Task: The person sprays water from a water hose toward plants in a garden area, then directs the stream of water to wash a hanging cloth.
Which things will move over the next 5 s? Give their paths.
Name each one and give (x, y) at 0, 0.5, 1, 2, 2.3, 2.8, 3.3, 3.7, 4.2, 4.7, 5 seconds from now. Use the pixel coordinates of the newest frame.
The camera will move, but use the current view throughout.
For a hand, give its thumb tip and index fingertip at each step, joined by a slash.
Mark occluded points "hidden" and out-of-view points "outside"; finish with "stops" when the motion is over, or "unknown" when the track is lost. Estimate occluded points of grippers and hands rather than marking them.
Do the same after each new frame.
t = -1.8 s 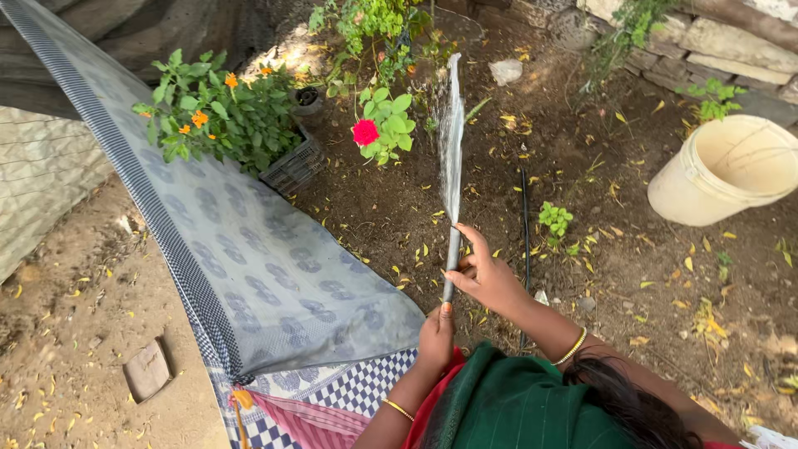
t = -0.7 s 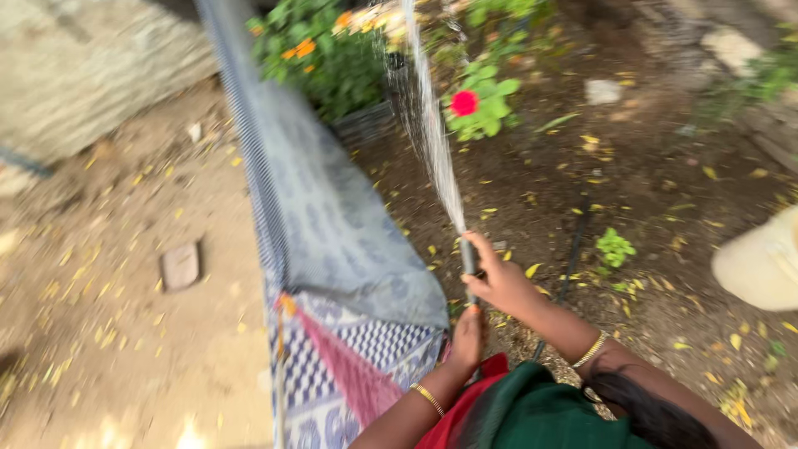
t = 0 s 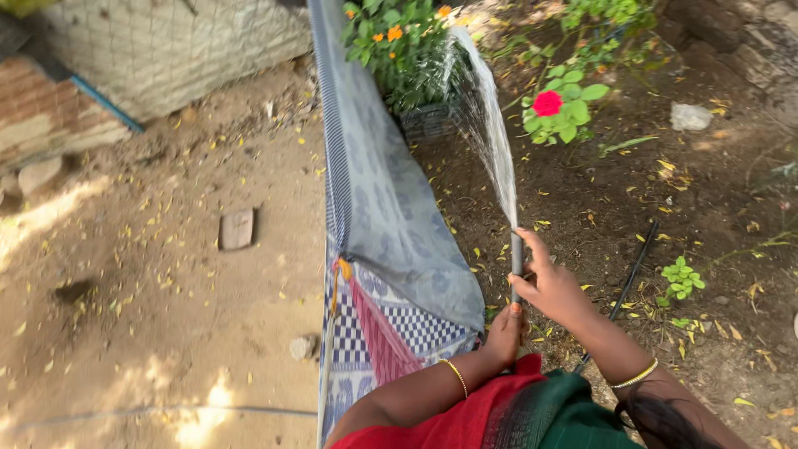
grey water hose: (517, 264) (501, 265) (511, 271) (506, 263) (502, 261) (522, 259) (498, 266) (495, 263) (497, 264) (516, 250) (530, 268)
left hand: (517, 307)/(524, 323) (503, 307)/(516, 323) (511, 312)/(520, 327) (510, 300)/(521, 311) (507, 298)/(518, 308) (516, 300)/(522, 313) (498, 305)/(507, 322) (494, 305)/(505, 325) (496, 302)/(508, 320) (515, 304)/(519, 304) (530, 307)/(536, 314)
right hand: (512, 281)/(523, 229) (497, 279)/(501, 232) (506, 283)/(515, 235) (508, 278)/(507, 226) (505, 281)/(506, 228) (521, 277)/(534, 223) (498, 290)/(502, 231) (498, 285)/(503, 226) (501, 289)/(505, 232) (511, 277)/(521, 239) (523, 264)/(538, 273)

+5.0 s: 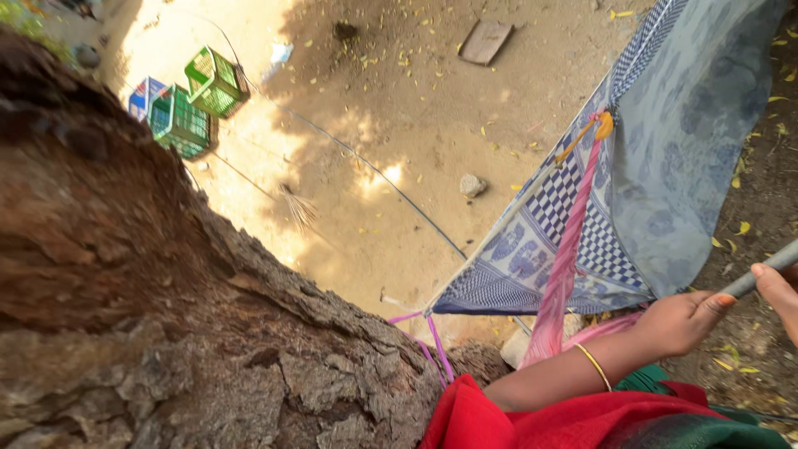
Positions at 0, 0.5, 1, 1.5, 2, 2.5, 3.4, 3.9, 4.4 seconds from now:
grey water hose: (763, 271) (774, 267) (773, 272) (778, 270) (787, 266) (738, 276) (695, 257) stops
left hand: (729, 299)/(719, 316) (732, 302)/(718, 326) (733, 304)/(717, 323) (732, 305)/(721, 326) (729, 308)/(719, 325) (679, 307)/(669, 332) (659, 281)/(674, 294) (657, 282)/(669, 298) (653, 281)/(667, 297)
right hand: (750, 264)/(759, 286) (753, 274)/(762, 287) (753, 277)/(759, 289) (755, 281)/(763, 290) (758, 279)/(783, 272) (719, 291)/outside (684, 277)/(750, 227) stops

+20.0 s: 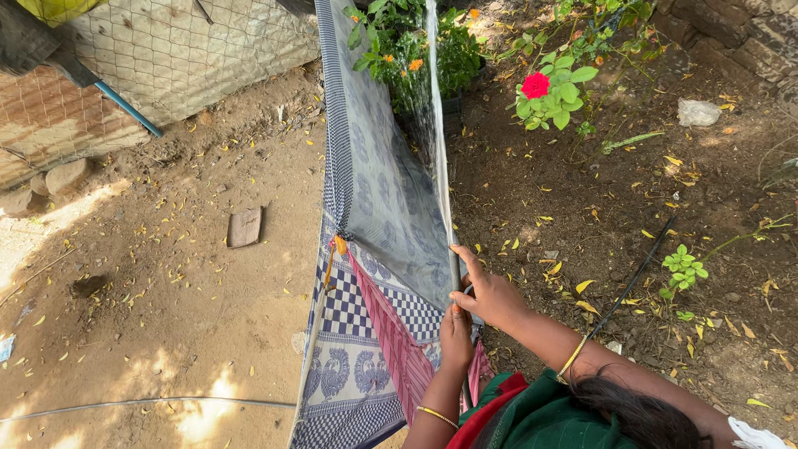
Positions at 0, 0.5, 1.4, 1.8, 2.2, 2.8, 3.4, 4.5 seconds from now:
grey water hose: (455, 277) (454, 277) (455, 278) (453, 278) (453, 278) (449, 271) (442, 259) (444, 264)
left hand: (455, 305)/(471, 312) (456, 305)/(471, 311) (455, 306)/(471, 310) (454, 306)/(470, 311) (454, 305)/(470, 309) (448, 297)/(465, 302) (444, 288)/(457, 300) (444, 290)/(460, 293)
right hand: (454, 298)/(459, 245) (453, 297)/(458, 245) (453, 298)/(458, 245) (452, 298)/(456, 245) (452, 297)/(457, 245) (445, 290)/(449, 236) (440, 279)/(444, 226) (442, 283)/(447, 231)

